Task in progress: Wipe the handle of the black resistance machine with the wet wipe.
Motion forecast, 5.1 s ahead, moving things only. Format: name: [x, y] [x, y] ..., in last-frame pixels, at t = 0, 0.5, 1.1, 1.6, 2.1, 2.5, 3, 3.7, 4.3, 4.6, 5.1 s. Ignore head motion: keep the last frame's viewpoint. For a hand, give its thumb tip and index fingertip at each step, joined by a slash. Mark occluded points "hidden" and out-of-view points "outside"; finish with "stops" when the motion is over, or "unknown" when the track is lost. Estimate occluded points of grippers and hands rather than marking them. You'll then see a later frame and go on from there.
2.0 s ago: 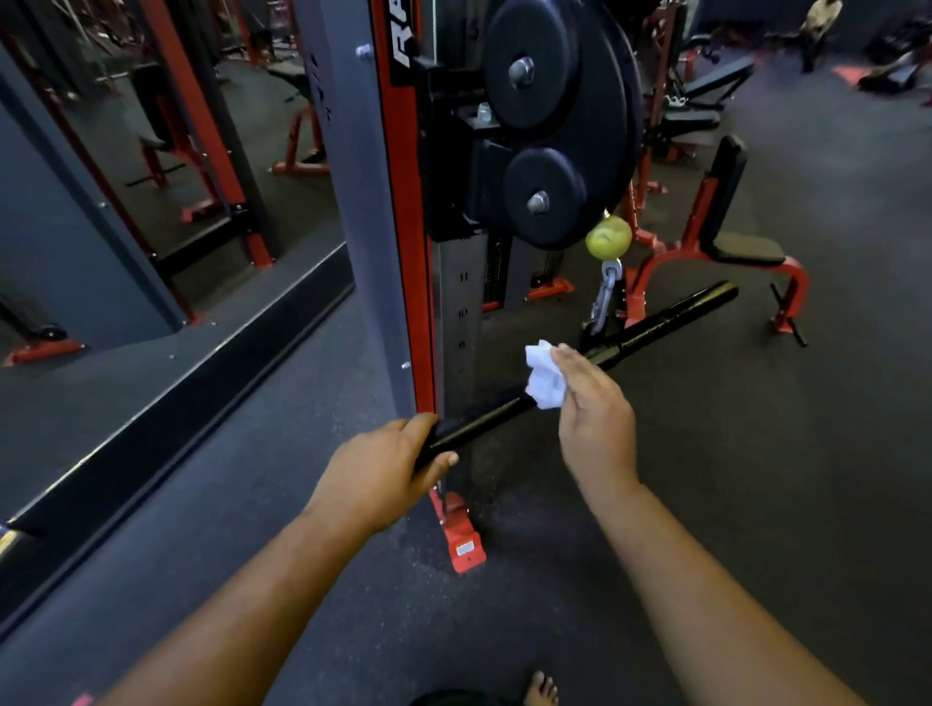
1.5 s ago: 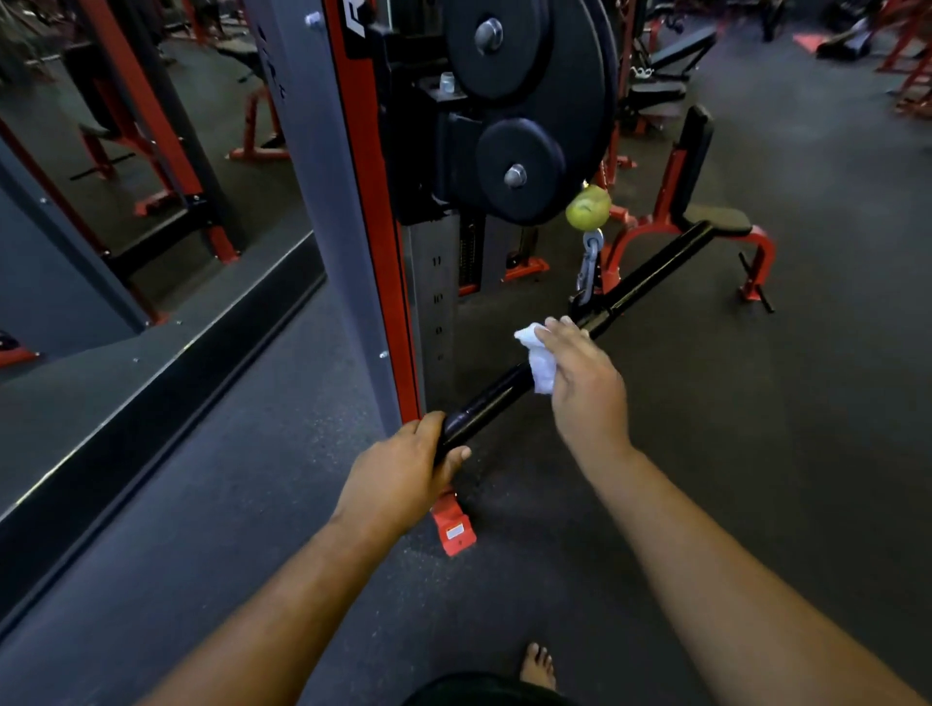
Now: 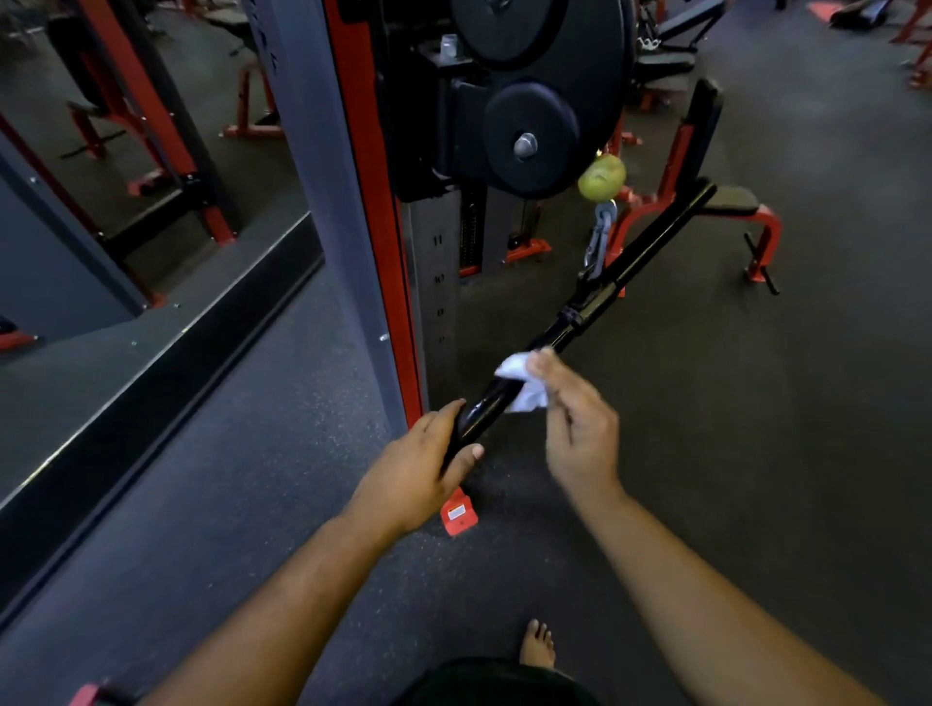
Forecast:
white wet wipe: [523, 380] [461, 397] [440, 415] [477, 373] [540, 321] [470, 424] [507, 391] [535, 370] [479, 367] [441, 410] [480, 361]
left hand: [477, 442]/[460, 394] [409, 460]/[421, 411] [396, 460]/[413, 407] [423, 442]/[420, 403] [434, 440]/[421, 403] [435, 448]/[424, 417] [451, 439]/[435, 406] [451, 430]/[431, 393] [422, 403]/[445, 391] [416, 387]/[451, 390] [450, 412]/[436, 394]
right hand: [558, 397]/[535, 362] [462, 434]/[433, 404] [444, 454]/[416, 423] [482, 411]/[466, 385] [540, 354]/[518, 333] [506, 417]/[485, 392] [509, 385]/[504, 363] [537, 372]/[537, 357] [509, 398]/[491, 368] [472, 440]/[442, 409] [487, 403]/[448, 375]

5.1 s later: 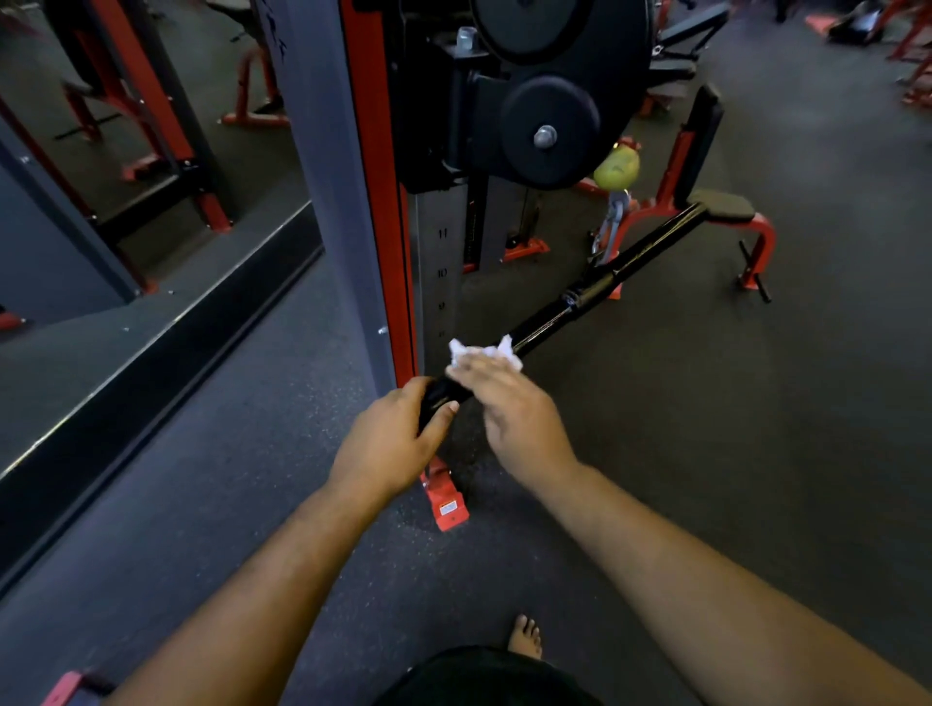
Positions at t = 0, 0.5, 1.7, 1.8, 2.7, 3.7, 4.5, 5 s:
white wet wipe: [485, 352] [485, 356] [508, 364] [449, 403] [633, 256] [698, 238] [711, 239] [676, 268]
left hand: [453, 402]/[439, 384] [456, 397]/[433, 387] [481, 402]/[459, 366] [474, 401]/[451, 361] [541, 356]/[506, 302] [586, 293]/[555, 267] [596, 295]/[562, 272] [590, 299]/[555, 275]
right hand: [490, 394]/[453, 365] [504, 393]/[470, 363] [504, 413]/[493, 377] [479, 451]/[463, 415] [637, 284]/[635, 252] [727, 269]/[714, 235] [705, 264]/[708, 241] [679, 273]/[689, 260]

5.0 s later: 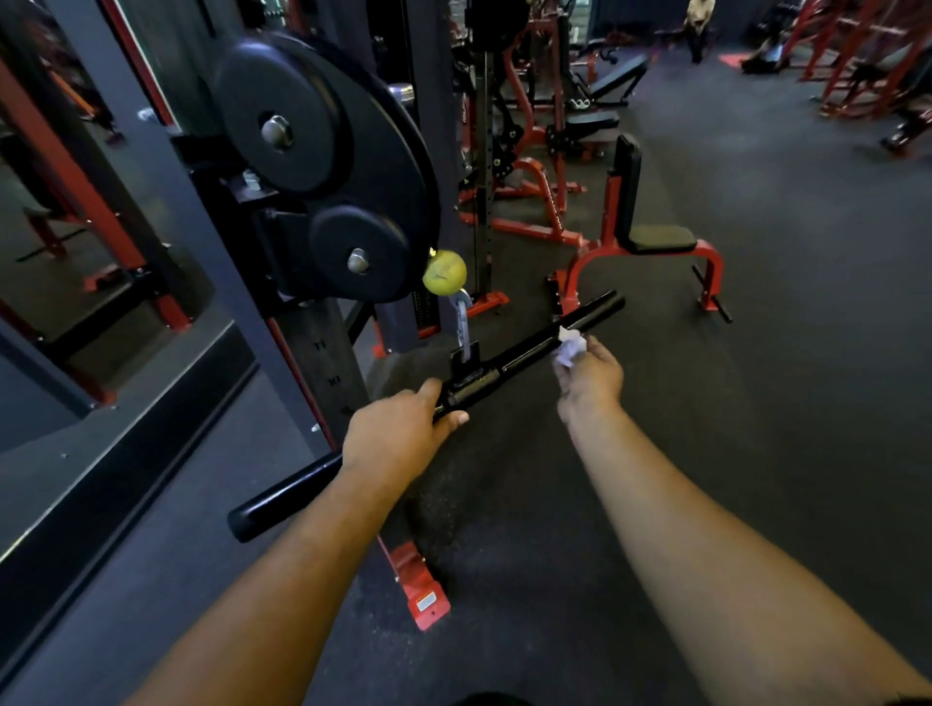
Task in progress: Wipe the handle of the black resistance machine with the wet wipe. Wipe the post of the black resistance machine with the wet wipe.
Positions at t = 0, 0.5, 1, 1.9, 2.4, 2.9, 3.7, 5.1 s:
white wet wipe: [569, 346] [529, 404] [666, 410] [710, 283] [633, 242] [564, 226] [461, 199] [375, 235]
black straight cable bar handle: [472, 384] [475, 385] [593, 227] stops
left hand: [463, 407]/[430, 381] [482, 421]/[440, 367] [658, 442]/[619, 389] [715, 333]/[680, 313] [646, 270]/[610, 259] [585, 242]/[550, 234] [502, 173]/[472, 162] [429, 159]/[407, 86]
right hand: [571, 352]/[582, 336] [532, 409]/[536, 388] [686, 404]/[677, 400] [719, 285]/[720, 287] [640, 239]/[635, 240] [563, 223]/[567, 225] [461, 192]/[445, 189] [376, 235]/[357, 229]

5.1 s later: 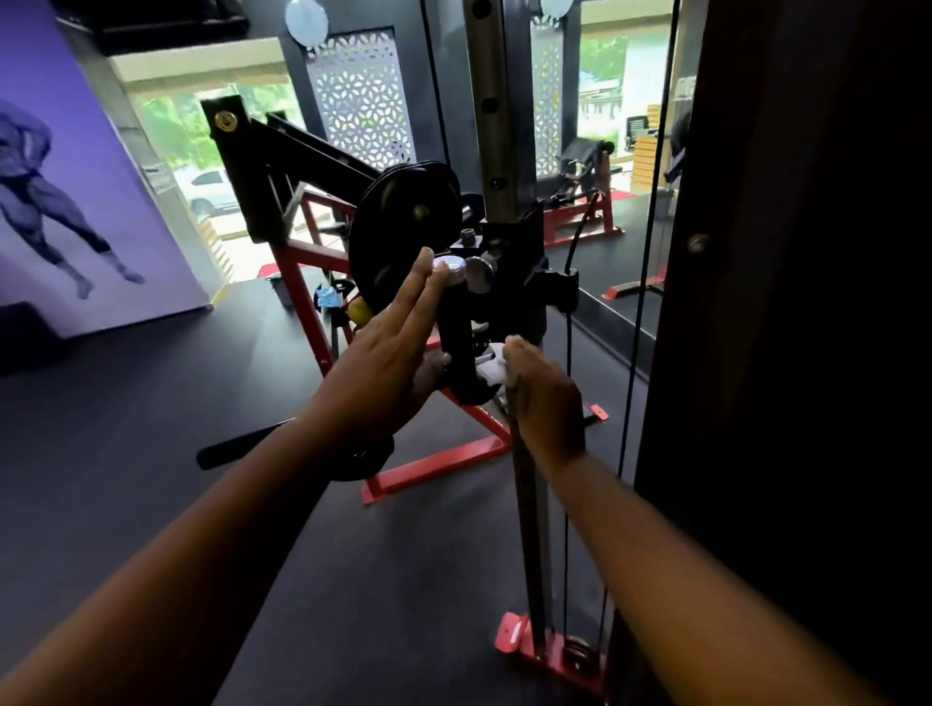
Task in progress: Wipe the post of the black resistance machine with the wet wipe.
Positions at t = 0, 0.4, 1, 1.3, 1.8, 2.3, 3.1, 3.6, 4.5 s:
white wet wipe: [492, 365] [494, 386] [488, 345] [469, 376] [441, 384] [458, 311] [484, 366] [468, 329] [429, 295]
left hand: [446, 357]/[436, 265] [452, 366]/[435, 266] [440, 358]/[428, 261] [415, 332]/[427, 256] [395, 343]/[404, 276] [369, 322]/[391, 272] [379, 343]/[395, 300] [374, 339]/[395, 301] [382, 339]/[397, 300]
right hand: [500, 375]/[505, 352] [510, 390]/[503, 371] [502, 346]/[495, 324] [468, 392]/[472, 364] [447, 407]/[447, 370] [462, 350]/[448, 315] [473, 385]/[494, 386] [456, 349]/[476, 339] [429, 318]/[428, 289]

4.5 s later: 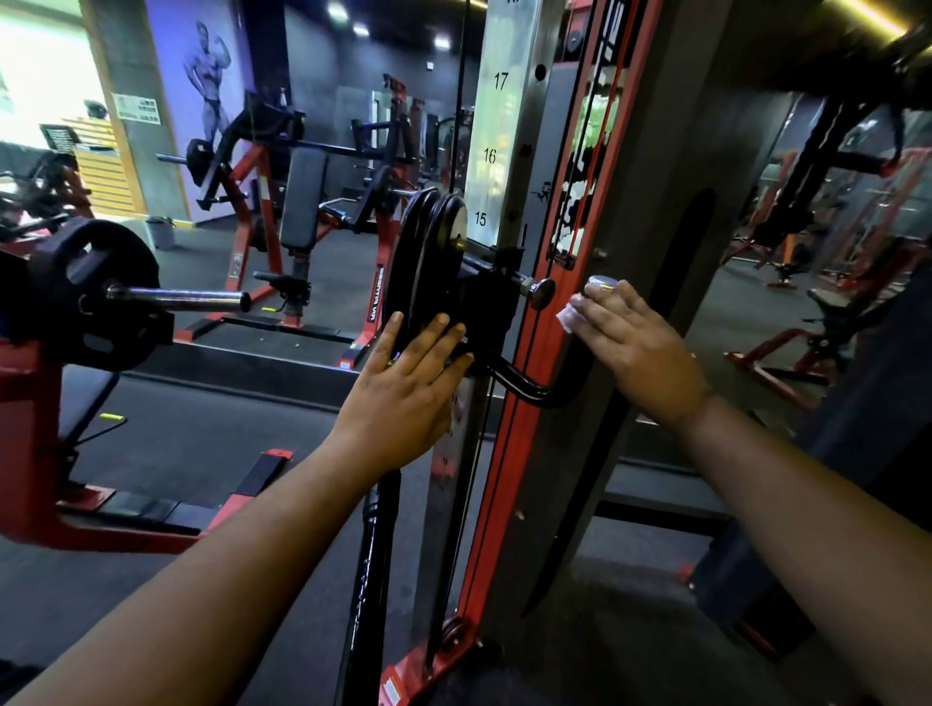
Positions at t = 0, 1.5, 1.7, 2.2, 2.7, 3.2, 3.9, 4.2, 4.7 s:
white wet wipe: [569, 316] [543, 337] [565, 345] [570, 329] [615, 382] [573, 405] [577, 392] [572, 451] [741, 560]
left hand: [449, 400]/[463, 346] [451, 397]/[463, 346] [453, 397]/[462, 349] [464, 399]/[467, 352] [467, 402]/[473, 351] [466, 403]/[474, 354] [462, 410]/[470, 357] [483, 422]/[495, 365] [685, 542]/[705, 473]
right hand: [600, 331]/[574, 310] [576, 341]/[554, 327] [559, 383]/[542, 369] [585, 340]/[570, 321] [624, 385]/[633, 361] [572, 389]/[564, 370] [572, 425]/[569, 388] [585, 461]/[570, 434] [768, 542]/[750, 528]

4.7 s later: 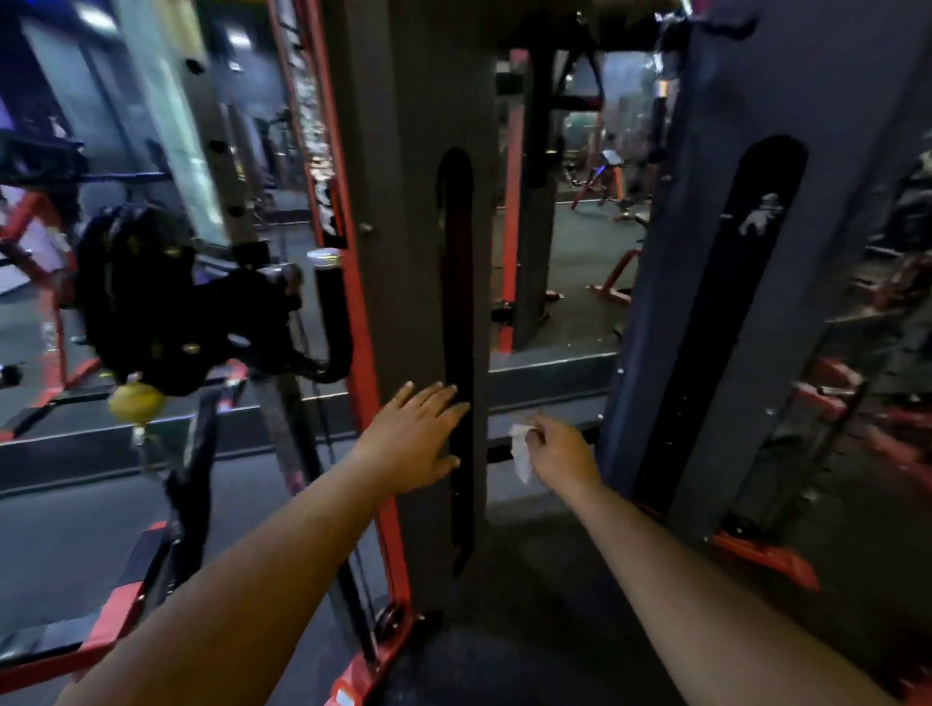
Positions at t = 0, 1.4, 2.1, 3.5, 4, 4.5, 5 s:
white wet wipe: [521, 451] [917, 370] outside outside outside outside outside
left hand: [461, 454]/[468, 393] [880, 358]/[892, 318] outside outside stops
right hand: [533, 430]/[525, 424] outside/[921, 352] outside outside outside outside outside

